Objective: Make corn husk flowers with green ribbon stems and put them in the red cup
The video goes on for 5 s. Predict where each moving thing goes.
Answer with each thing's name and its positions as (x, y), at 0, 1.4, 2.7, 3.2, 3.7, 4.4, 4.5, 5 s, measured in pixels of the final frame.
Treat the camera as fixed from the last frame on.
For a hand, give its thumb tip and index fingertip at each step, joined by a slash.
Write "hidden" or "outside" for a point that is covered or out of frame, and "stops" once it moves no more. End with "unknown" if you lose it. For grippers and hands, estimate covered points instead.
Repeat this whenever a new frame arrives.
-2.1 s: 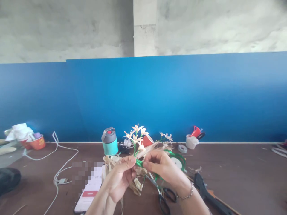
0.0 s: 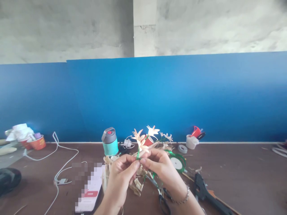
corn husk flower sprig with green stem: (143, 143) (143, 142) (139, 140) (147, 147) (149, 150) (148, 149) (148, 149) (148, 147)
green satin ribbon: (152, 175) (149, 177) (148, 177) (152, 180) (152, 183) (143, 173) (143, 174) (149, 176)
left hand: (140, 160)/(137, 166) (141, 158)/(138, 164) (137, 156)/(136, 161) (140, 164)/(136, 165) (144, 166)/(140, 170) (137, 163)/(140, 166) (137, 163)/(140, 166) (141, 163)/(139, 167)
right hand: (140, 162)/(142, 161) (141, 152)/(146, 156) (138, 157)/(139, 163) (143, 159)/(139, 155) (143, 163)/(142, 163) (138, 158)/(143, 158) (137, 158)/(142, 160) (141, 161)/(140, 161)

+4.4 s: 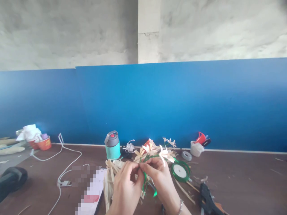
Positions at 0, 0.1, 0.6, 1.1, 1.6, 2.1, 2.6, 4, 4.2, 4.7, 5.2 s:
corn husk flower sprig with green stem: (150, 154) (150, 154) (150, 152) (148, 151) (148, 148) (137, 144) (141, 143) (147, 149) stops
green satin ribbon: (145, 179) (145, 181) (152, 182) (150, 188) (145, 180) (148, 183) (151, 181) (152, 186) (145, 181) (145, 179) (150, 182)
left hand: (139, 168)/(142, 171) (139, 169)/(142, 171) (143, 168)/(141, 173) (143, 174)/(141, 176) (138, 168)/(140, 172) (138, 162)/(138, 166) (140, 162)/(138, 166) (148, 170)/(142, 177) (144, 170)/(143, 175) (143, 167)/(144, 172) (148, 172)/(144, 178)
right hand: (140, 163)/(145, 164) (139, 163)/(144, 165) (143, 166)/(142, 167) (142, 168)/(143, 167) (140, 164)/(143, 167) (143, 165)/(138, 162) (140, 163)/(141, 168) (143, 166)/(146, 173) (140, 163)/(144, 173) (141, 159)/(143, 170) (144, 164)/(145, 171)

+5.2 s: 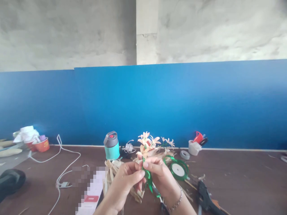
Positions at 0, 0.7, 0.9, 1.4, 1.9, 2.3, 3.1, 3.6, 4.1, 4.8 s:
corn husk flower sprig with green stem: (146, 146) (139, 143) (138, 142) (141, 144) (148, 149) (150, 151) (141, 142) (140, 142) (142, 142) (151, 147)
green satin ribbon: (149, 180) (148, 182) (147, 184) (150, 179) (153, 184) (145, 181) (138, 163) (148, 169) (148, 168) (156, 183)
left hand: (146, 171)/(143, 177) (135, 161)/(136, 167) (136, 159)/(137, 164) (136, 160)/(136, 165) (144, 165)/(140, 174) (140, 169)/(142, 172) (136, 162)/(138, 163) (137, 161)/(138, 162) (137, 162)/(139, 162) (142, 164)/(140, 174)
right hand: (143, 163)/(143, 169) (140, 162)/(138, 160) (142, 162)/(139, 167) (140, 162)/(141, 173) (142, 162)/(143, 168) (140, 161)/(139, 170) (142, 163)/(138, 164) (144, 165)/(138, 163) (144, 161)/(139, 163) (145, 162)/(141, 161)

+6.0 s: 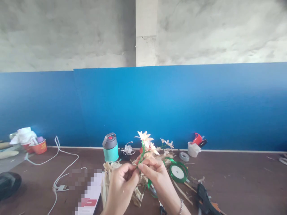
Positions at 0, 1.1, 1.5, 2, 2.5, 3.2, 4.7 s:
corn husk flower sprig with green stem: (145, 146) (155, 154) (149, 150) (143, 146) (148, 149) (135, 145) (150, 152)
green satin ribbon: (149, 183) (154, 188) (151, 187) (147, 186) (146, 179) (145, 171) (156, 186)
left hand: (139, 170)/(140, 178) (144, 171)/(140, 177) (142, 175)/(142, 181) (141, 169)/(142, 175) (143, 171)/(141, 181) (137, 164)/(141, 168) (143, 172)/(142, 183)

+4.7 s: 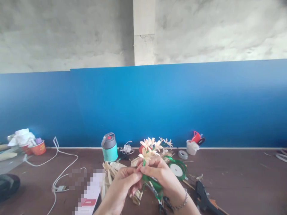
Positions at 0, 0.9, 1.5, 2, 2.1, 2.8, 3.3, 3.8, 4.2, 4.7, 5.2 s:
corn husk flower sprig with green stem: (148, 150) (147, 151) (150, 151) (148, 149) (147, 149) (137, 143) (146, 145) (151, 150) (150, 150) (149, 152) (146, 148)
green satin ribbon: (154, 185) (143, 185) (144, 181) (149, 182) (148, 182) (147, 170) (150, 179) (148, 184) (146, 184) (145, 186) (145, 180)
left hand: (141, 171)/(141, 181) (135, 170)/(137, 175) (134, 168)/(137, 171) (139, 172)/(138, 178) (137, 172)/(137, 178) (134, 164)/(135, 171) (136, 166)/(135, 176) (138, 175)/(135, 178) (136, 172)/(136, 175) (133, 173)/(133, 178) (138, 171)/(133, 177)
right hand: (141, 166)/(142, 175) (137, 163)/(136, 174) (137, 161)/(141, 166) (139, 165)/(143, 168) (137, 165)/(142, 169) (140, 164)/(136, 168) (139, 167)/(142, 173) (135, 167)/(137, 169) (136, 166)/(138, 169) (134, 167)/(137, 172) (136, 166)/(138, 170)

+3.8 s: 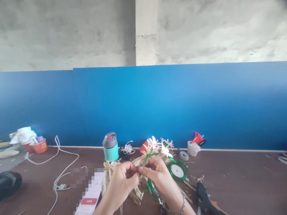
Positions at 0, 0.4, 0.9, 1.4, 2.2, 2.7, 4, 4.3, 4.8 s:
corn husk flower sprig with green stem: (152, 150) (152, 150) (150, 152) (148, 148) (146, 149) (143, 147) (146, 148) (144, 149) (137, 145)
green satin ribbon: (150, 184) (148, 184) (146, 186) (147, 180) (148, 182) (147, 184) (152, 184) (145, 184) (144, 187)
left hand: (139, 175)/(136, 178) (138, 172)/(138, 175) (135, 173)/(135, 178) (139, 171)/(135, 177) (141, 177)/(137, 180) (140, 171)/(139, 177) (142, 172)/(138, 175) (142, 172)/(137, 181) (138, 166)/(136, 176)
right hand: (137, 168)/(139, 169) (138, 166)/(140, 170) (136, 167)/(139, 172) (138, 166)/(140, 170) (144, 168)/(138, 169) (139, 161)/(141, 168) (141, 167)/(144, 170) (138, 166)/(142, 170) (140, 167)/(138, 165)

